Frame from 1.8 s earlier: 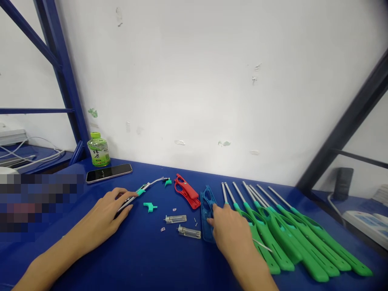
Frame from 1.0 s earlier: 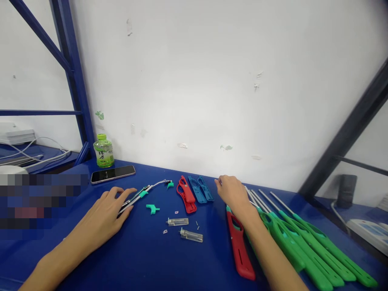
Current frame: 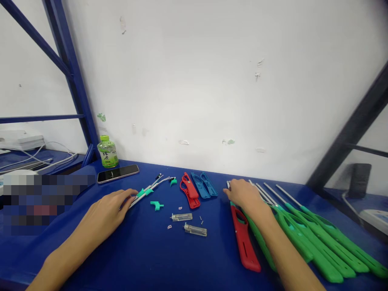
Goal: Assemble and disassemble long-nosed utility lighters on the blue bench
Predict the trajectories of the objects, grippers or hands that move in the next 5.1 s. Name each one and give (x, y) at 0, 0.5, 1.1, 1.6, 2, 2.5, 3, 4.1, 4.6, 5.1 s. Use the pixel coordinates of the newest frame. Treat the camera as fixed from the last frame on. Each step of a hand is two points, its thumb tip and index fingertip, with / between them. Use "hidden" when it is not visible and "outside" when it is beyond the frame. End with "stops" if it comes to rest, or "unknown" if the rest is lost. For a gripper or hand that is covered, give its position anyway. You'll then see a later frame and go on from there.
red utility lighter body: (244, 239) (235, 238) (239, 231) (152, 277) (185, 239) (194, 258) (196, 255) (194, 248) stops
small purple-handled screwdriver: hidden hidden hidden (182, 214) (210, 216) (251, 219) hidden hidden (223, 220) (226, 224)
left hand: (133, 198)/(137, 196) (140, 198)/(144, 194) (152, 218)/(168, 208) (158, 265)/(176, 275) (154, 260)/(168, 235) (169, 261)/(178, 259) (170, 255)/(176, 260) (169, 249)/(179, 255) (168, 248)/(182, 233) (171, 246)/(185, 234)

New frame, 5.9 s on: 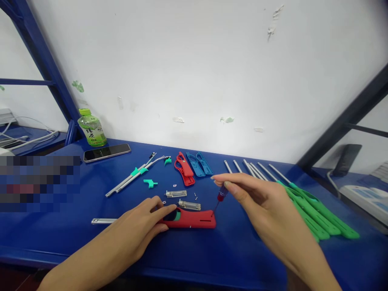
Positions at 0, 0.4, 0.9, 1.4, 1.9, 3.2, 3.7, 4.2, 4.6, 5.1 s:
right hand: (224, 181)/(211, 179) (214, 181)/(211, 185) (219, 182)/(218, 183) (220, 182)/(215, 181) (226, 179)/(216, 176) (224, 177)/(216, 176) (220, 180)/(217, 179) (215, 182)/(220, 183) (219, 182)/(216, 178) (217, 184)/(213, 181)

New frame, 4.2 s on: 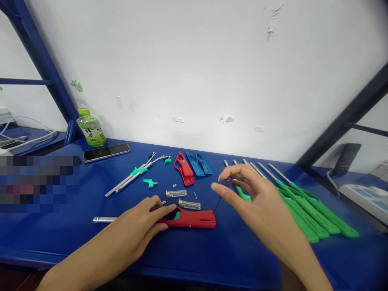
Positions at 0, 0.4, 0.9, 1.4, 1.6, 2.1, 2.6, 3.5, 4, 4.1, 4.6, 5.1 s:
small purple-handled screwdriver: (222, 192) (221, 191) (221, 193) (221, 193) (220, 193) (218, 192) (219, 189) (281, 215) (273, 214) (274, 214) (245, 207) (216, 215)
tiny screw: hidden hidden hidden hidden hidden hidden hidden (213, 214) (212, 215) (211, 214) (191, 196) hidden
right hand: (215, 181)/(220, 182) (219, 180)/(215, 177) (217, 183)/(212, 180) (212, 186)/(215, 187) (217, 182)/(210, 174) (216, 185)/(206, 177) (210, 188)/(210, 186) (219, 212)/(213, 215) (219, 210)/(215, 219) (219, 209)/(215, 216) (198, 191)/(193, 197) (191, 213)/(192, 205)

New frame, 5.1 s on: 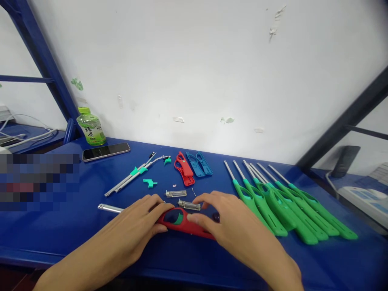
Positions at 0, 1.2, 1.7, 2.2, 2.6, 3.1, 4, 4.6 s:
red utility lighter body: (187, 224) (195, 260) (205, 261) (215, 261) (190, 228) (193, 226) stops
small purple-handled screwdriver: (216, 217) hidden hidden hidden hidden (245, 211) stops
left hand: (162, 221)/(175, 209) (160, 277)/(165, 261) unknown
right hand: (192, 214)/(192, 206) (220, 283)/(209, 267) unknown

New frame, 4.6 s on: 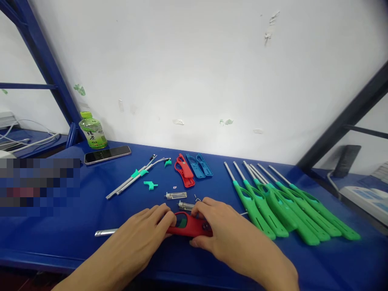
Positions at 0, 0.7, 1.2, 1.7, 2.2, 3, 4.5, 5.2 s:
red utility lighter body: (190, 226) (192, 229) (193, 233) (193, 233) (185, 230) (171, 210) stops
small purple-handled screwdriver: (244, 214) hidden hidden hidden hidden hidden (240, 217) (236, 216)
red lighter casing half: hidden (191, 215) (182, 210) (216, 200) (224, 205) stops
metal nozzle tube with green trigger and wires: hidden (142, 229) (142, 231) (143, 214) (145, 205) (133, 191) (132, 195) (132, 195)
clear fuel tank: hidden (210, 248) (207, 250) (190, 235) (175, 227) (184, 219) (182, 224) (179, 222)
left hand: (160, 226)/(169, 231) (170, 228)/(182, 211) (167, 221)/(170, 230) (160, 208)/(162, 217) (157, 204)/(160, 205) (139, 190)/(148, 193) (171, 225)/(178, 228) (170, 218)/(167, 234)
right hand: (193, 243)/(192, 226) (195, 220)/(191, 214) (194, 214)/(189, 215) (221, 195)/(217, 203) (181, 218)/(186, 212) (176, 215)/(182, 233) (183, 224)/(179, 228) (179, 222)/(174, 226)

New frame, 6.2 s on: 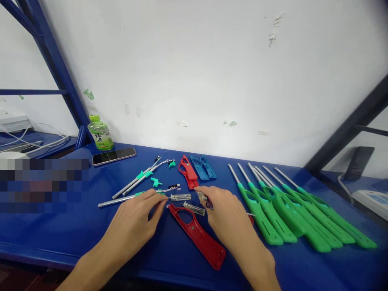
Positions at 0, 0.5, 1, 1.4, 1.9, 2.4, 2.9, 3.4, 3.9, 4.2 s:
red utility lighter body: (200, 238) (201, 236) (188, 209) (189, 210) (190, 210) (186, 207) stops
small purple-handled screwdriver: (250, 215) (288, 228) (276, 221) (318, 241) (313, 239) (249, 204) (236, 235) (241, 215) hidden hidden
green utility lighter: (260, 216) (260, 216) (260, 216) (257, 212) (255, 212) (244, 222) (181, 241) (194, 224) (189, 226) (186, 226)
left hand: (165, 201)/(169, 203) (189, 240)/(198, 247) (179, 221)/(188, 216) (178, 220)/(193, 207) (178, 220)/(192, 211) (171, 219)/(197, 208) (170, 233)/(179, 238) (171, 229)/(173, 230) (166, 230)/(171, 230) (165, 230)/(168, 232)
right hand: (209, 201)/(194, 190) (224, 195)/(221, 189) (217, 202)/(220, 201) (245, 196)/(248, 196) (248, 200)/(248, 199) (226, 198)/(230, 203) (199, 224)/(198, 226) (282, 168)/(281, 218) (241, 169)/(252, 208) (230, 168)/(238, 204)

